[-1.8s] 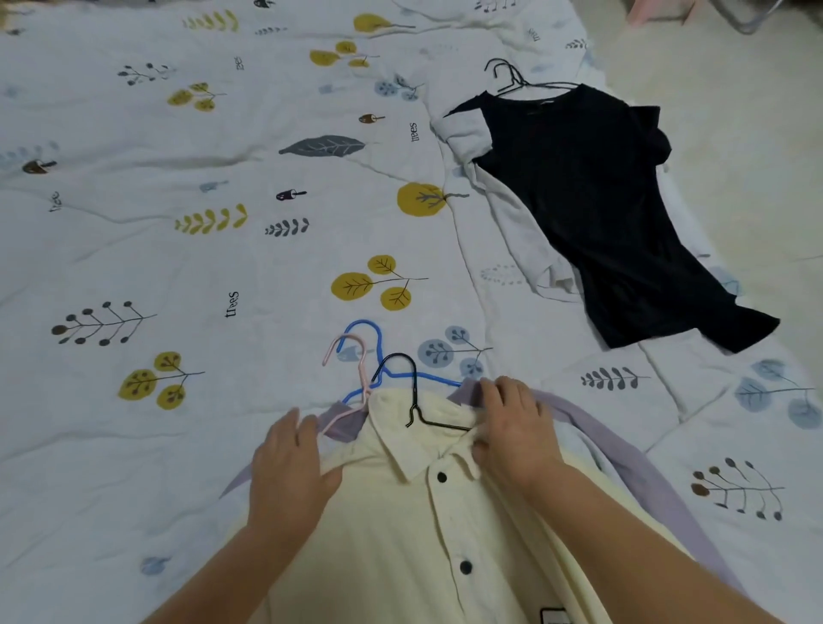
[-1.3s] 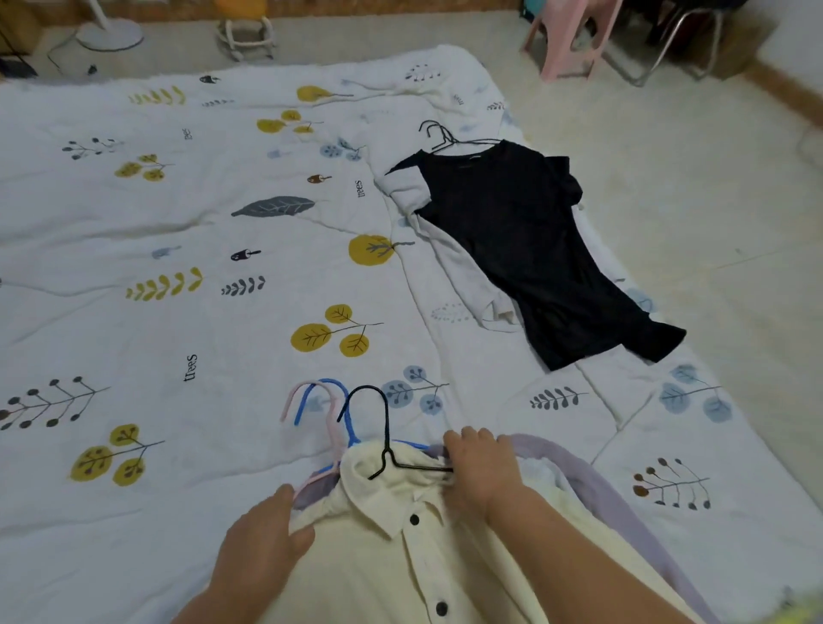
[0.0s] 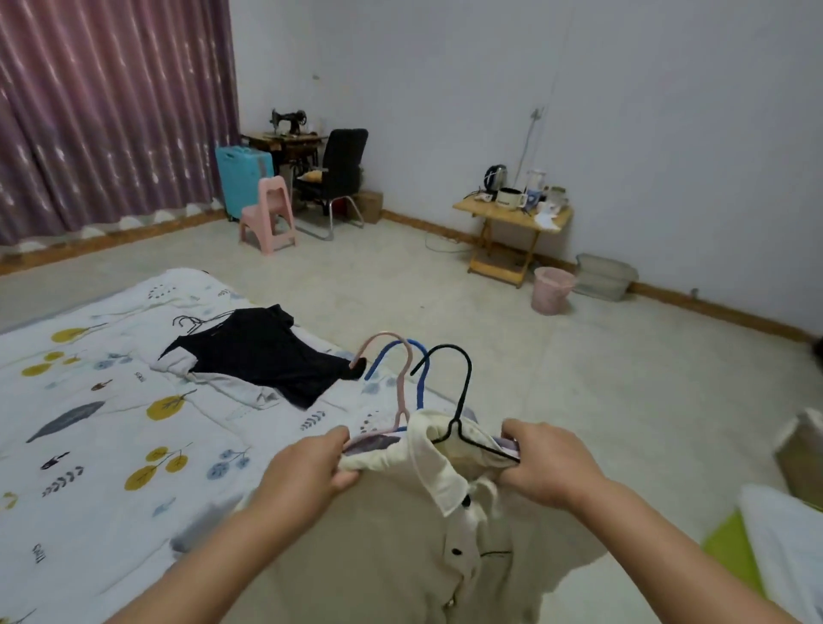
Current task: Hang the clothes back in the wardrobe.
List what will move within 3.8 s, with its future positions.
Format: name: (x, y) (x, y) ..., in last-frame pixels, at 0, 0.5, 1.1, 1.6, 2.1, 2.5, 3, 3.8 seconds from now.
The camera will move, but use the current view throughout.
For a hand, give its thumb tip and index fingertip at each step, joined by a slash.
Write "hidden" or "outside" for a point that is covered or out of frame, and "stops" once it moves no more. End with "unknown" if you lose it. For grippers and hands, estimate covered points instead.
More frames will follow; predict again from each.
cream polo shirt on black hanger: (411, 540) (608, 593) outside hidden hidden hidden hidden hidden
pale blue shirt on pink hanger: hidden (409, 421) (812, 425) hidden hidden hidden hidden hidden
lavender shirt on blue hanger: (370, 444) (594, 418) hidden hidden hidden hidden hidden hidden
left hand: (361, 458)/(340, 458) (575, 415)/(561, 373) unknown
right hand: (499, 459)/(506, 444) outside unknown

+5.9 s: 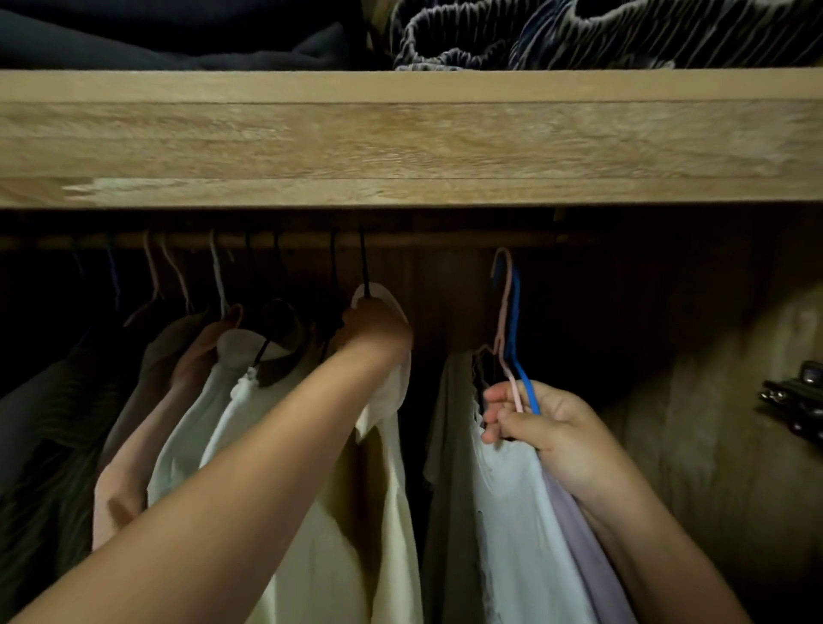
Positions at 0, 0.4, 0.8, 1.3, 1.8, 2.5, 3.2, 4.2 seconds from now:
pale blue shirt on pink hanger: (521, 540) (489, 536) (431, 523) (428, 499) (421, 569) outside outside hidden
lavender shirt on blue hanger: (592, 560) (553, 557) (538, 517) (489, 475) (502, 537) outside outside hidden
right hand: (490, 413)/(479, 405) (463, 407)/(440, 380) (494, 372)/(468, 362) (446, 321)/(430, 330) (444, 354)/(446, 340) outside/(479, 583) unknown

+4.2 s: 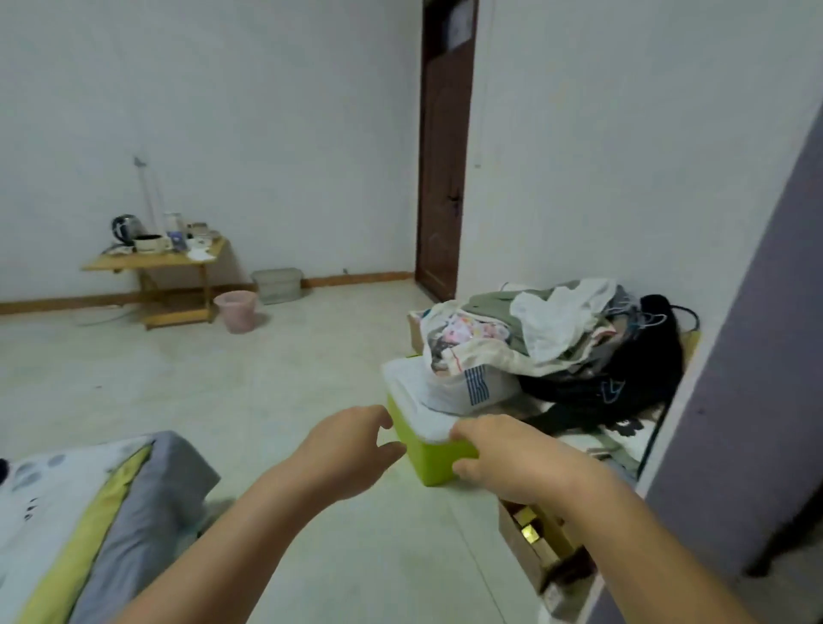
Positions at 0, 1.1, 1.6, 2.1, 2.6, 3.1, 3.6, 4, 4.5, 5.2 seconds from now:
left hand: (408, 432)/(397, 411) (76, 412)/(57, 421) outside outside outside outside outside outside outside outside
right hand: (446, 455)/(441, 424) (168, 376)/(161, 377) (70, 346)/(60, 349) (4, 358)/outside outside outside outside outside outside outside

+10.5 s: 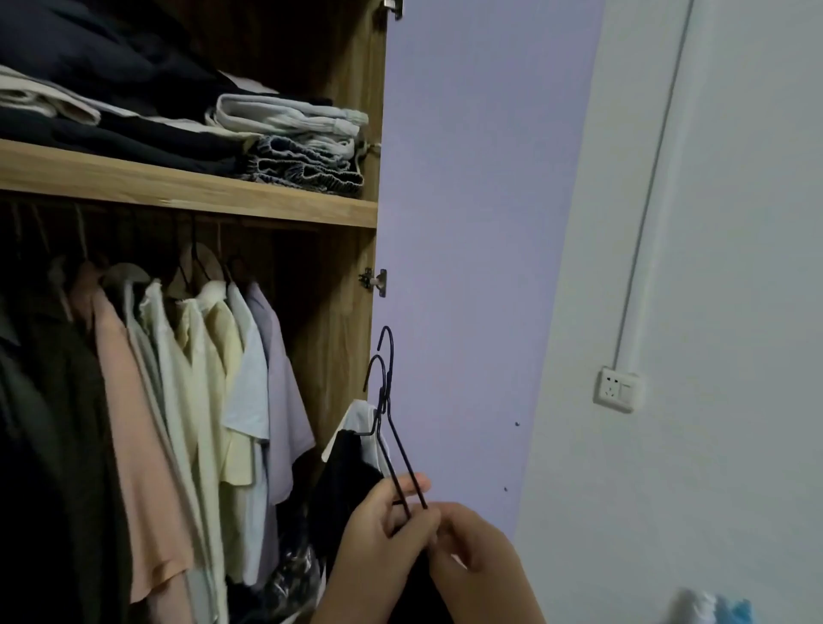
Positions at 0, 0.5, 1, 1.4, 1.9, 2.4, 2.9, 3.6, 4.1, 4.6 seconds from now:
black T-shirt on hanger: (347, 502) (353, 393) (311, 334) (313, 346) (296, 336) (298, 336) (296, 335) (300, 345) (299, 348) (295, 338)
white T-shirt on hanger: (360, 425) (356, 367) (367, 381) (341, 355) (312, 360) (325, 344) stops
left hand: (437, 522)/(440, 482) (396, 408)/(398, 386) (337, 342)/(342, 324) (313, 298)/(317, 285) (292, 270)/(292, 265) (288, 277)/(287, 268) (305, 267)/(299, 256) (295, 266)/(287, 254) (273, 284)/(272, 271) (273, 332)/(271, 317)
right hand: (416, 535)/(401, 537) (391, 422)/(381, 400) (343, 346)/(337, 336) (326, 307)/(321, 290) (297, 283)/(291, 274) (307, 283)/(307, 274) (301, 304)/(288, 282) (281, 285)/(275, 282) (295, 306)/(292, 295) (300, 361)/(301, 357)

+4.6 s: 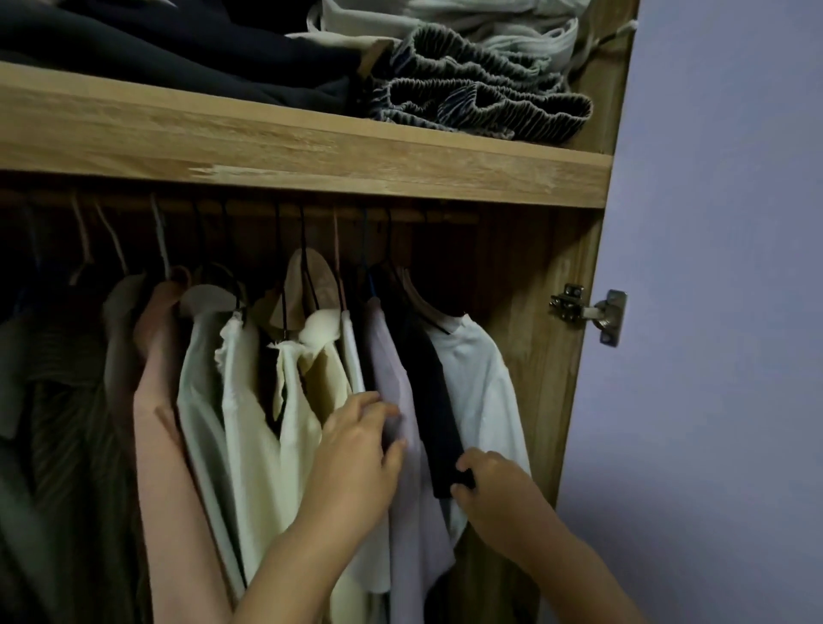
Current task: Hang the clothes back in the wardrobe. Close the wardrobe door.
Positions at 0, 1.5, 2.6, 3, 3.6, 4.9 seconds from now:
white and lilac wardrobe door with black handle: hidden hidden hidden hidden outside (23, 448)

